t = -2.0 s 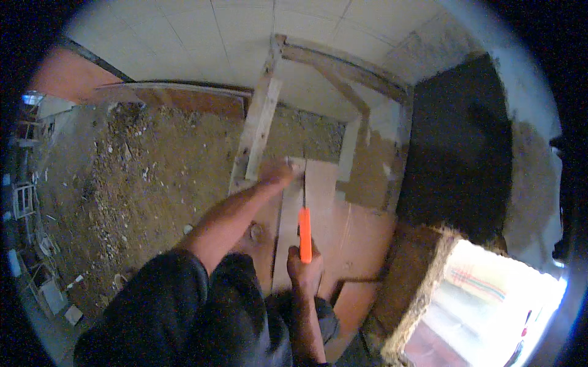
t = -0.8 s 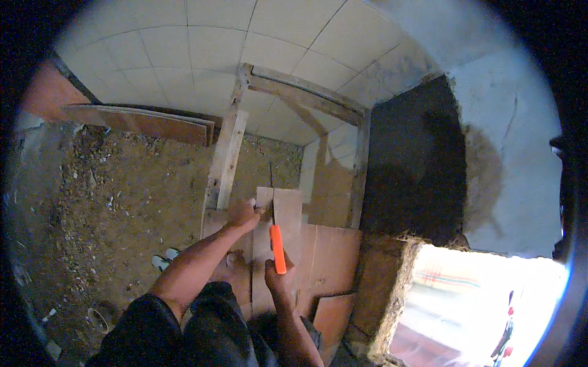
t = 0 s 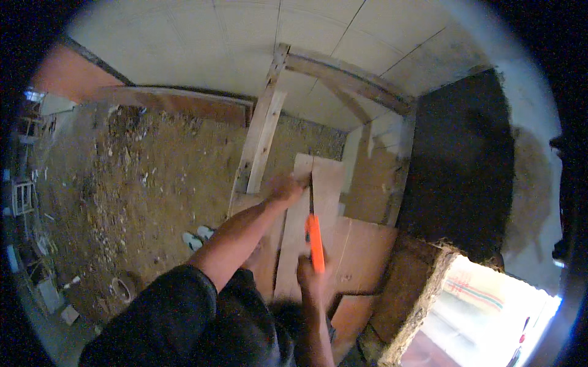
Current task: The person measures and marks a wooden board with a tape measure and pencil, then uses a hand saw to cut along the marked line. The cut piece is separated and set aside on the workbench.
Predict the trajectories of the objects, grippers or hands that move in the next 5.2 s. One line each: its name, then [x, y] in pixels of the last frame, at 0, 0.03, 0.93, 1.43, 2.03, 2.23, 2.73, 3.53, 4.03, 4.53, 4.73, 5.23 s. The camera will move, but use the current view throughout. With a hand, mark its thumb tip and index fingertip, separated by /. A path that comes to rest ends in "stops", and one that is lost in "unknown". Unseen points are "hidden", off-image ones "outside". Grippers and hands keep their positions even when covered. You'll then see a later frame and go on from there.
hand saw with orange handle: [312, 218] [312, 202] [306, 244] [306, 245] [310, 187] [309, 252] [307, 255] [310, 193] [309, 200] [311, 200] [311, 276] [311, 275]
right hand: [302, 258]/[309, 241] [302, 245]/[309, 229] [294, 282]/[304, 264] [295, 282]/[306, 265] [300, 226]/[305, 216] [297, 288]/[305, 272] [292, 291]/[305, 275] [297, 235]/[307, 222] [297, 243]/[309, 223] [300, 241]/[307, 229] [299, 313]/[310, 297] [300, 307]/[309, 292]

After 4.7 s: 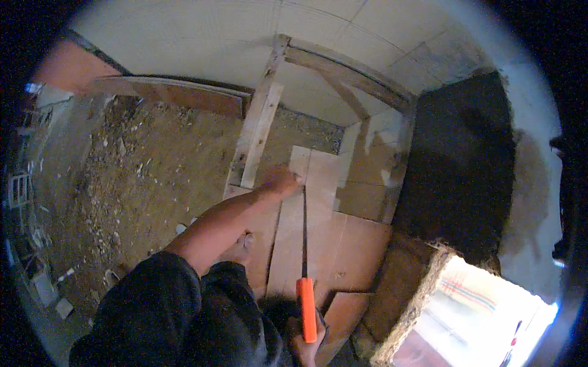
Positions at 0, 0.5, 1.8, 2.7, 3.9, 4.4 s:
hand saw with orange handle: [305, 272] [305, 272] [306, 228] [304, 203] [317, 178] [312, 232]
long pale plywood board: [301, 223] [302, 223] [302, 221] [301, 222] [308, 209] [307, 209]
right hand: [292, 310]/[304, 294] [293, 303]/[303, 288] [293, 264]/[301, 254] [289, 245]/[297, 237] [305, 209]/[310, 199] [299, 266]/[307, 254]

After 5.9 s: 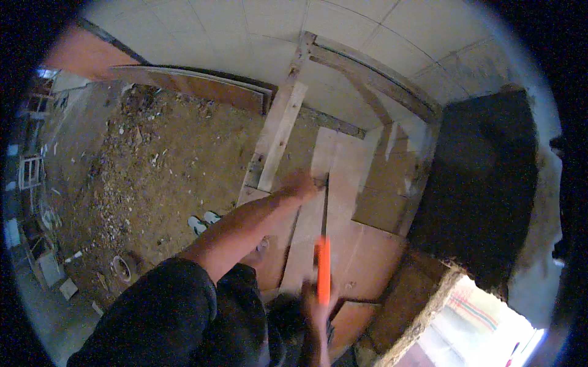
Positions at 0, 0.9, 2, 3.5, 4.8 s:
hand saw with orange handle: [324, 241] [327, 265] [328, 203] [345, 245] [325, 195]
long pale plywood board: [323, 212] [324, 213] [326, 213] [331, 236] [320, 209]
left hand: [316, 186]/[305, 181] [321, 182]/[307, 183] [317, 185]/[308, 183] [345, 216]/[349, 195] [293, 206]/[306, 184]
right hand: [306, 269]/[316, 256] [311, 296]/[321, 285] [308, 245]/[316, 238] [333, 240]/[334, 240] [310, 238]/[318, 225]

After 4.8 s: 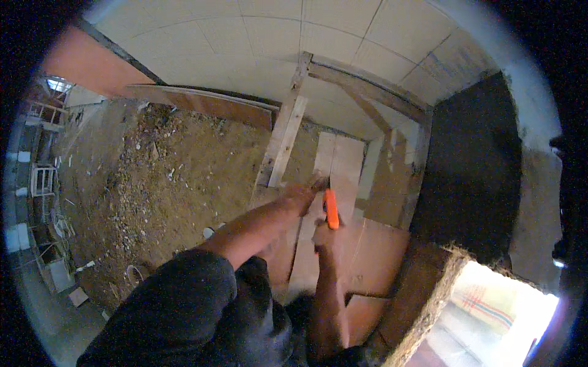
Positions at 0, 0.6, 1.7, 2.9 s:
hand saw with orange handle: [330, 195] [328, 246] [328, 260] [330, 199]
left hand: [302, 208]/[314, 189] [304, 211]/[320, 182] [305, 211]/[318, 194] [311, 203]/[329, 183]
right hand: [317, 234]/[325, 222] [316, 278]/[325, 265] [312, 290]/[321, 276] [315, 236]/[320, 227]

